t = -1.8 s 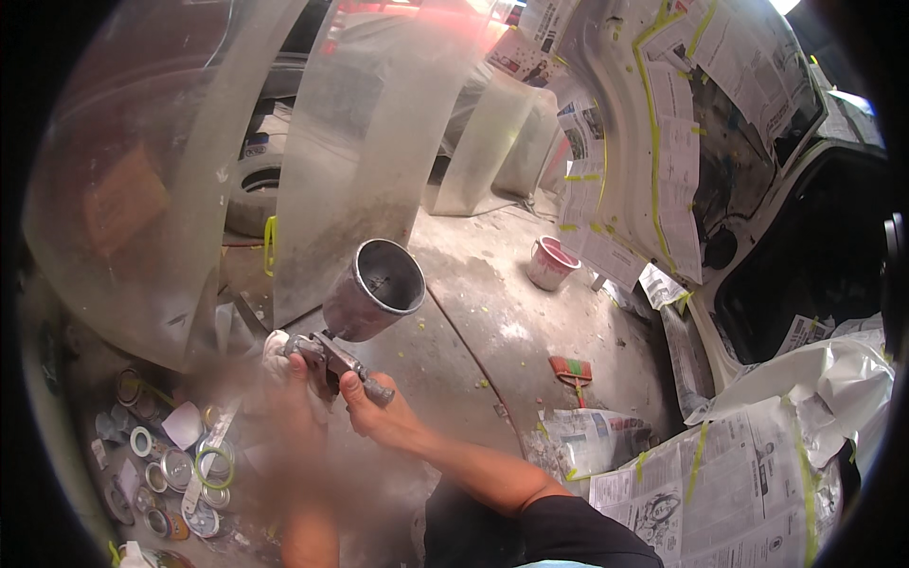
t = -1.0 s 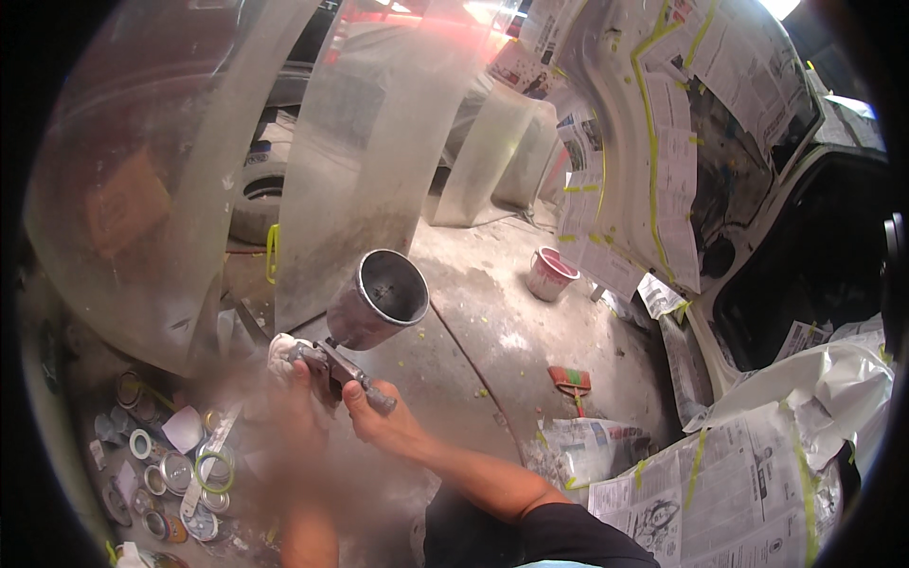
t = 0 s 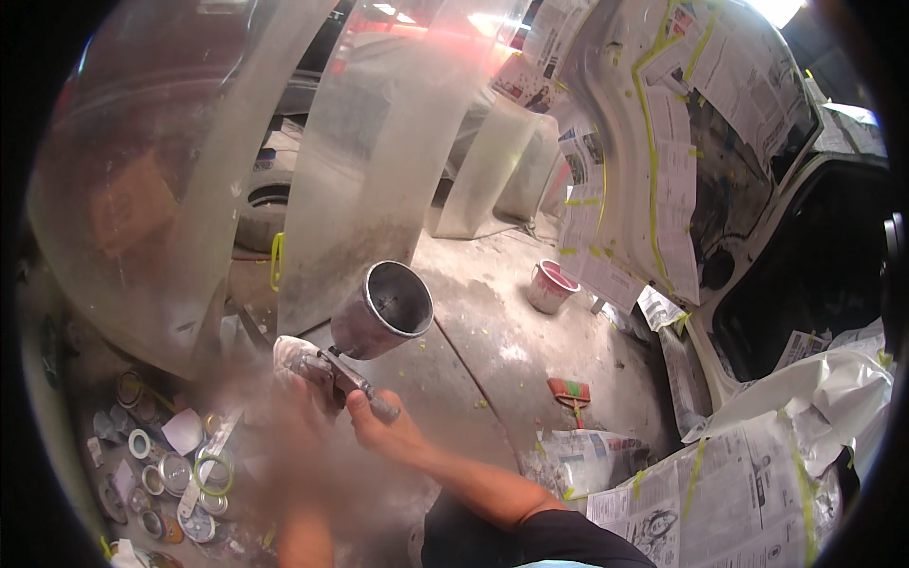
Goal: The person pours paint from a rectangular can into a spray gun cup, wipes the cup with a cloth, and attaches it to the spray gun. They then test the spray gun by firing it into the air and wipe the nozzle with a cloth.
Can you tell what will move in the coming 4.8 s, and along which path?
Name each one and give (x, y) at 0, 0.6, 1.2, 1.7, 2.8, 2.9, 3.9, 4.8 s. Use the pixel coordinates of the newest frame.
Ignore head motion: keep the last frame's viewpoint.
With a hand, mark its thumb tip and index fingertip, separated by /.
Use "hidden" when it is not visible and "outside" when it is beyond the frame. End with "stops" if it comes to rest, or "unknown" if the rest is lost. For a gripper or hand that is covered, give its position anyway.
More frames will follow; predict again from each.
left hand: (300, 376)/(301, 359) (308, 370)/(302, 357) (307, 371)/(308, 360) (302, 366)/(306, 358) (300, 368)/(310, 358) (300, 368)/(310, 358) (286, 362)/(301, 355) (291, 379)/(310, 363)
right hand: (354, 393)/(359, 424) (356, 381)/(353, 416) (352, 387)/(347, 412) (352, 384)/(357, 417) (347, 385)/(353, 414) (347, 385)/(353, 414) (352, 383)/(343, 406) (356, 382)/(362, 420)

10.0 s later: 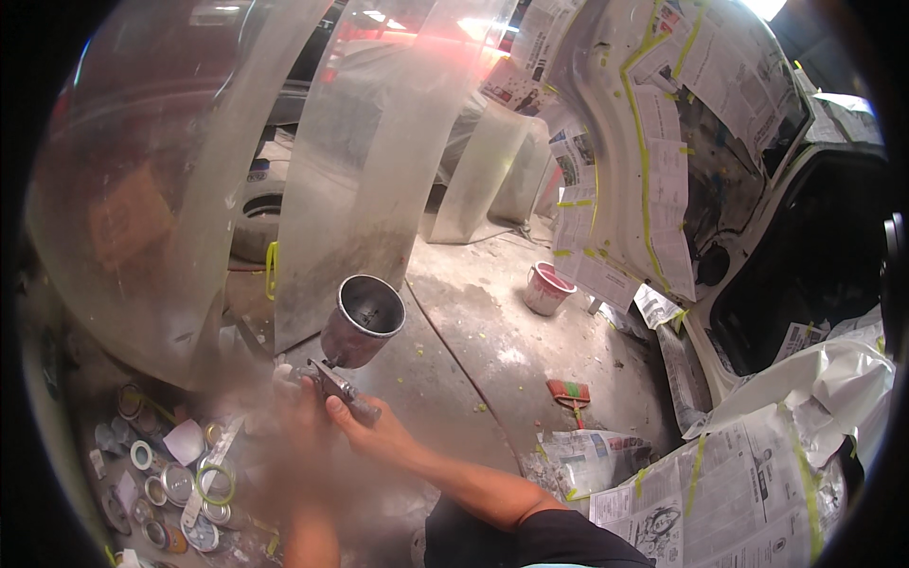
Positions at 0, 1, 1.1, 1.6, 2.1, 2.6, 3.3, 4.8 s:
right hand: (332, 398)/(336, 419) (332, 399)/(337, 418) (332, 400)/(336, 417) (331, 400)/(334, 417) (331, 400)/(334, 416) (351, 388)/(352, 419) stops

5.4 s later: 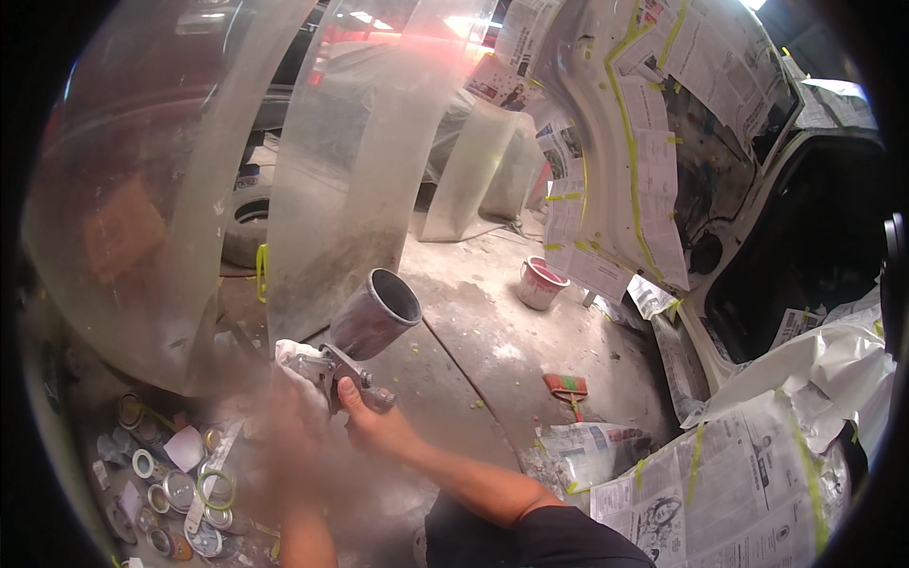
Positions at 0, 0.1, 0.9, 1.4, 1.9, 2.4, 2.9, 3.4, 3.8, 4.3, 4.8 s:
white cloth rag: (295, 366) (295, 367) (290, 366) (280, 369) (287, 373) (287, 385) (292, 387) (292, 398) (302, 401) (300, 419) (314, 408)
right hand: (342, 382)/(343, 414) (339, 386)/(344, 418) (328, 395)/(340, 430) (328, 394)/(340, 430) (326, 395)/(336, 426) (321, 398)/(325, 423) (327, 405)/(335, 406) (337, 391)/(337, 415) (421, 348)/(360, 398) (405, 352)/(350, 407) (402, 349)/(352, 403)

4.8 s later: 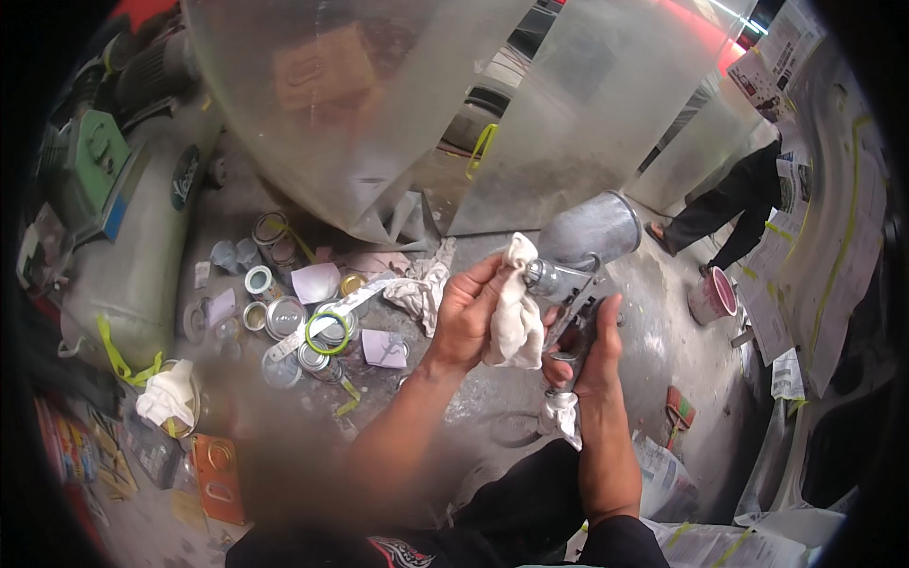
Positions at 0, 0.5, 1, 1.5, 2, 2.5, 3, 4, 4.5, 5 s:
metal spray gun with cup: (579, 275) (599, 274) (569, 275) (570, 268) (573, 267) (549, 262) (544, 266) (546, 267) (547, 271) (536, 260)
white cloth rag: (514, 310) (483, 280) (505, 318) (510, 317) (508, 321) hidden hidden hidden hidden hidden
left hand: (506, 272)/(524, 256) (469, 245)/(488, 237) (521, 291)/(525, 274) (506, 282)/(515, 281) (512, 284)/(519, 283) (509, 301)/(519, 299) (497, 292)/(511, 297) (489, 290)/(500, 292) (491, 289)/(499, 292) (478, 285)/(488, 273)
right hand: (625, 296)/(545, 322) (643, 290)/(557, 276) (585, 294)/(527, 302) (548, 293)/(522, 305) (547, 296)/(528, 319) (515, 308)/(506, 333) (507, 315)/(503, 329) (504, 319)/(502, 331) (502, 320)/(503, 334) (496, 325)/(503, 295)

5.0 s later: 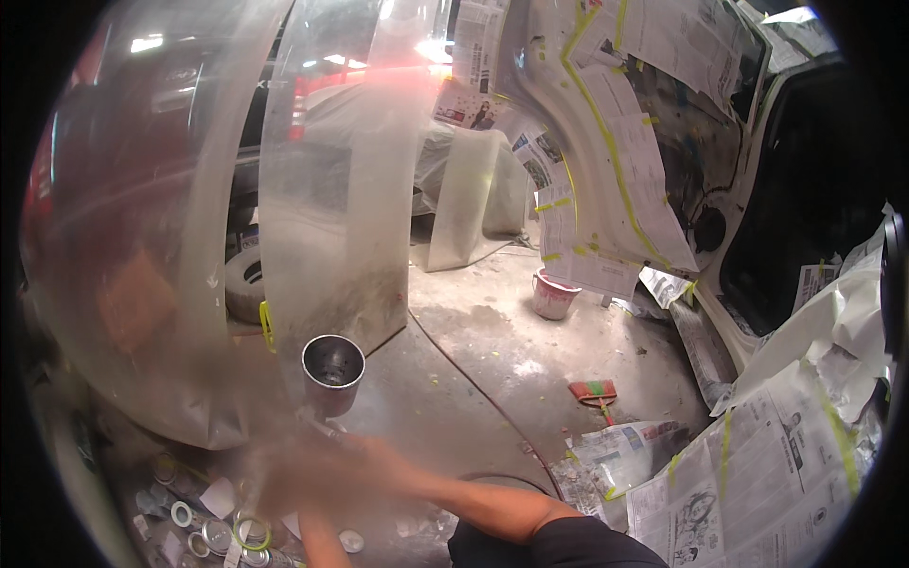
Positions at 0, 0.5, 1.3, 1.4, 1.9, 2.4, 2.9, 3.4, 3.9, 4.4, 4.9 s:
left hand: (319, 438)/(321, 425) (321, 441)/(321, 425) (320, 440)/(323, 428) (321, 442)/(324, 429) (322, 440)/(324, 429) (332, 438)/(338, 430) (334, 439)/(339, 432) (329, 439)/(332, 427) stops

